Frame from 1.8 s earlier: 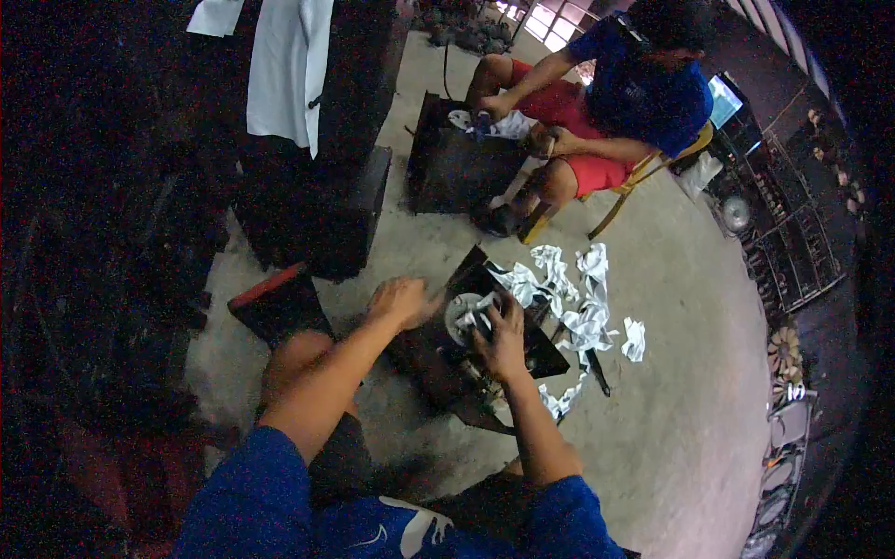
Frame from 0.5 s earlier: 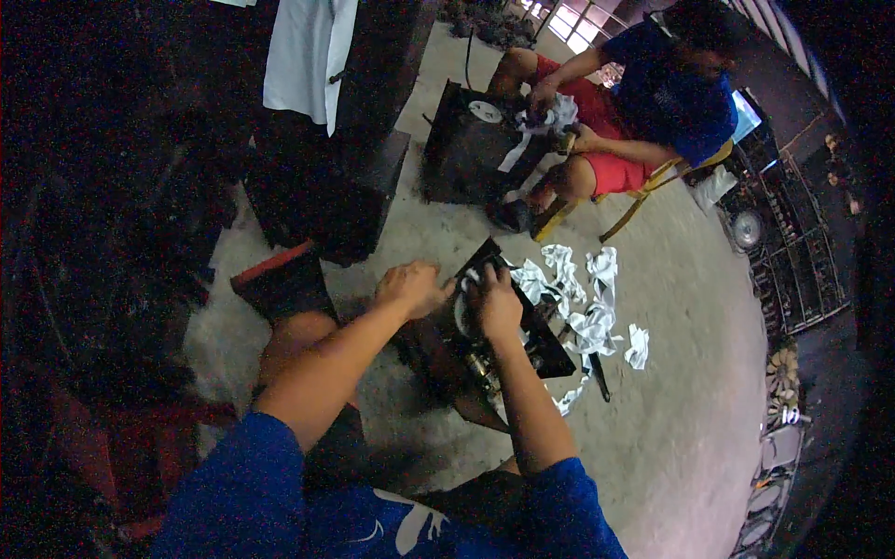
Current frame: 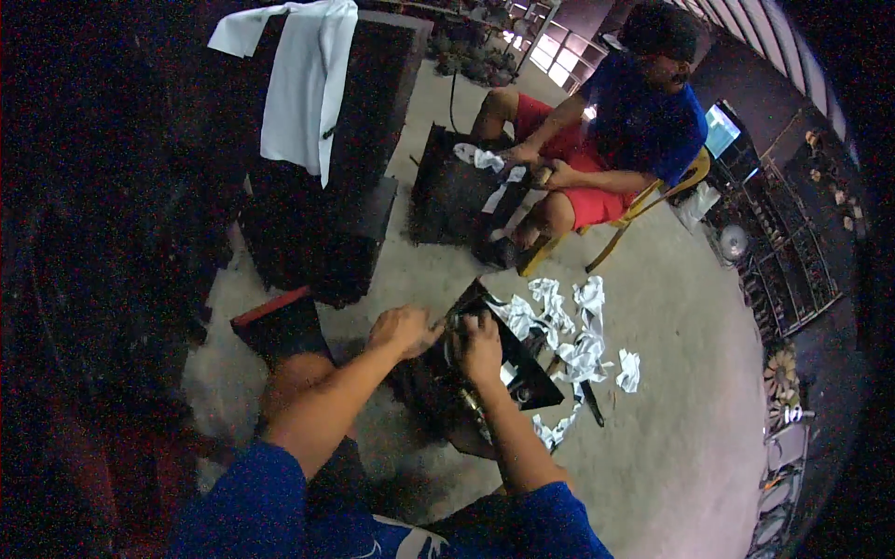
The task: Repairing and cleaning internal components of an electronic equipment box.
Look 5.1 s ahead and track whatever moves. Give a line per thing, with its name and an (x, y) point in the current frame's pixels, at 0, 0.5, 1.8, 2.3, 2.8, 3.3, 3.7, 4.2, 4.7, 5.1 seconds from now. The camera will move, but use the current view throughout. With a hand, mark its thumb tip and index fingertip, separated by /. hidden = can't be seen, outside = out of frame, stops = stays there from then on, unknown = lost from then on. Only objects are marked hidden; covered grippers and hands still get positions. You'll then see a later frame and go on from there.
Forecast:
soiled white wiping rag: (461, 327) (484, 338) (455, 323) (456, 319) (478, 366) (463, 391) (463, 398) (534, 431) (461, 436) (479, 424)
left hand: (442, 323)/(421, 324) (439, 322)/(421, 322) (431, 319)/(407, 319) (434, 318)/(411, 316) (430, 320)/(412, 315) (434, 318)/(414, 313) (432, 318)/(411, 310) (423, 323)/(401, 315) (397, 308)/(377, 296) (410, 314)/(385, 303)
right hand: (465, 339)/(469, 316) (493, 366)/(487, 341) (475, 338)/(472, 325) (464, 316)/(466, 305) (480, 381)/(485, 368) (477, 401)/(470, 387) (480, 410)/(478, 404) (533, 449)/(545, 424) (465, 442)/(478, 438) (478, 425)/(493, 420)

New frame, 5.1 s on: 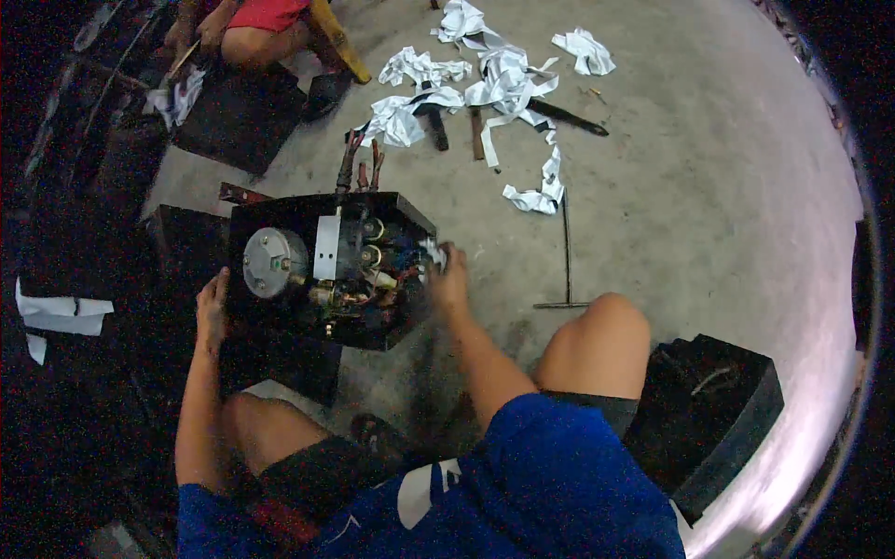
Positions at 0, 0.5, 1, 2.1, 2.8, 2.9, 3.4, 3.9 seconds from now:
soiled white wiping rag: (432, 257) (428, 277) (430, 295) (437, 260) (436, 268) (436, 247) (435, 233) (447, 244)
right hand: (432, 259)/(444, 239) (421, 282)/(437, 256) (422, 298)/(442, 289) (414, 268)/(449, 247) (406, 283)/(427, 265) (409, 260)/(433, 245) (413, 241)/(428, 236) (441, 268)/(460, 245)

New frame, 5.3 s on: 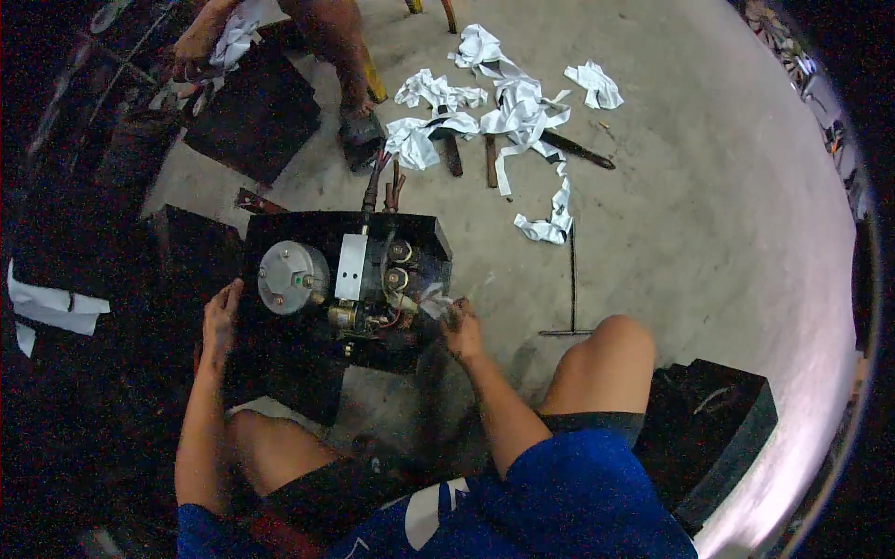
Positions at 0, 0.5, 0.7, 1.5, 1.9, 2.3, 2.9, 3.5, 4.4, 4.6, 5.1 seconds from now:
soiled white wiping rag: (436, 303) (435, 321) (437, 328) (439, 270) (477, 288) (421, 319) (413, 316) (432, 306) (431, 310) (421, 309) (423, 313)
left hand: (235, 283)/(235, 282) (225, 293)/(226, 291) (218, 294)/(221, 292) (220, 289)/(223, 287) (226, 284)/(227, 284) (230, 268)/(228, 271) (235, 263)/(235, 269) stops
right hand: (441, 317)/(449, 300) (443, 326)/(448, 320) (436, 324)/(431, 330) (431, 257)/(456, 248) (475, 286)/(497, 279) (424, 320)/(438, 303) (415, 320)/(430, 307) (428, 306)/(436, 292) (432, 304)/(433, 297) (413, 317)/(422, 295) (415, 328)/(439, 331)

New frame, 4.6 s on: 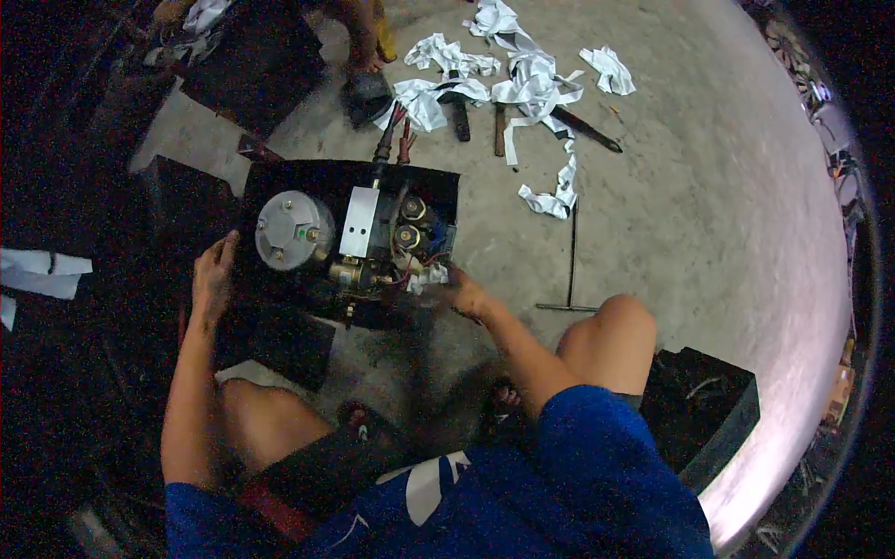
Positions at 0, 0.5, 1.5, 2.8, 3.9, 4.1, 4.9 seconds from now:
soiled white wiping rag: (429, 277) (430, 281) (428, 280) (539, 226) (475, 297) (487, 273) (496, 223)
red metal cover with black inside: (274, 349) (274, 349) (274, 349) (274, 349) (274, 349) (274, 349) (273, 305)
left hand: (235, 232)/(231, 237) (234, 232)/(228, 238) (233, 237)/(230, 243) (223, 241)/(222, 247) (237, 249)/(240, 253) (242, 245)/(242, 254) (269, 309)/(269, 309)
right hand: (422, 285)/(429, 262) (424, 296)/(444, 298) (450, 296)/(444, 275) (535, 216)/(535, 216) (471, 294)/(472, 275) (483, 266)/(482, 255) (548, 150)/(545, 138)

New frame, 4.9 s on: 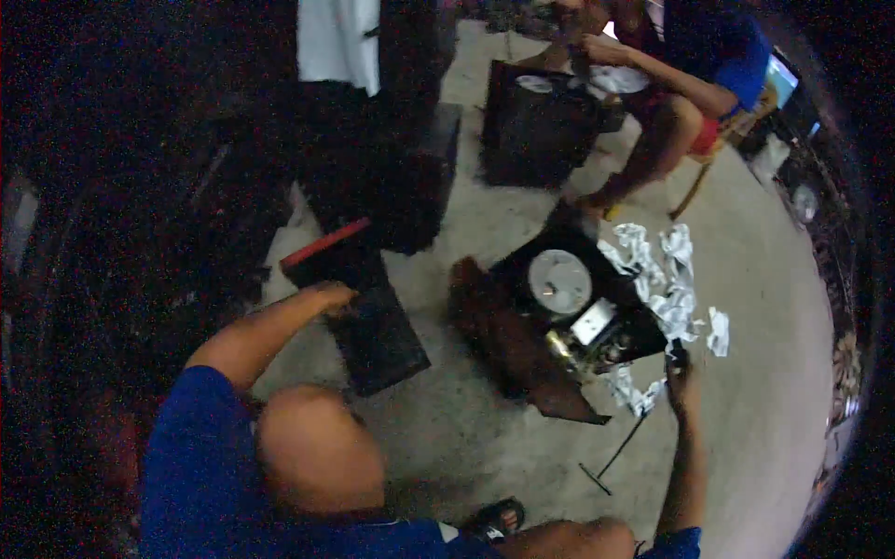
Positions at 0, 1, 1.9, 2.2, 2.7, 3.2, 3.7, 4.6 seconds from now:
red metal cover with black inside: (358, 307) (349, 323) (705, 287) hidden (750, 200) (619, 207) (595, 270) (586, 302)
left hand: (349, 307)/(346, 306) (311, 248)/(313, 247) unknown
right hand: (664, 361)/(666, 352) (613, 309)/(621, 301) (566, 246)/(553, 239) (521, 254)/(476, 250) (612, 263)/(561, 254) (689, 291)/(654, 278) (661, 340)/(647, 340) (611, 384)/(600, 381)

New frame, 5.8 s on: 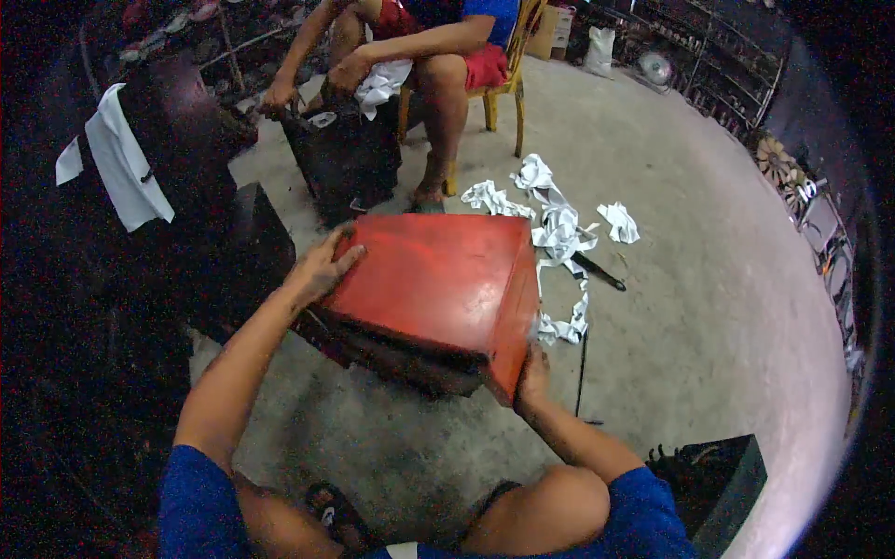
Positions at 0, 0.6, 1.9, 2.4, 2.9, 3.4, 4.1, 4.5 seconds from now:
red metal cover with black inside: (436, 291) (435, 289) (423, 319) (501, 360) (491, 384) (464, 379) (440, 363) (424, 359)
left hand: (362, 248)/(348, 227) (364, 240)/(345, 222) (314, 262)/(311, 233) (467, 321)/(477, 256) (539, 334)/(524, 308) (502, 321)/(489, 303) (510, 304)/(494, 294) (503, 306)/(488, 292)
right hand: (536, 340)/(510, 339) (531, 322)/(515, 328) (538, 298)/(517, 279) (545, 350)/(554, 341) (544, 316)/(548, 311) (596, 330)/(594, 333) (540, 337)/(546, 335) (533, 331)/(538, 328)

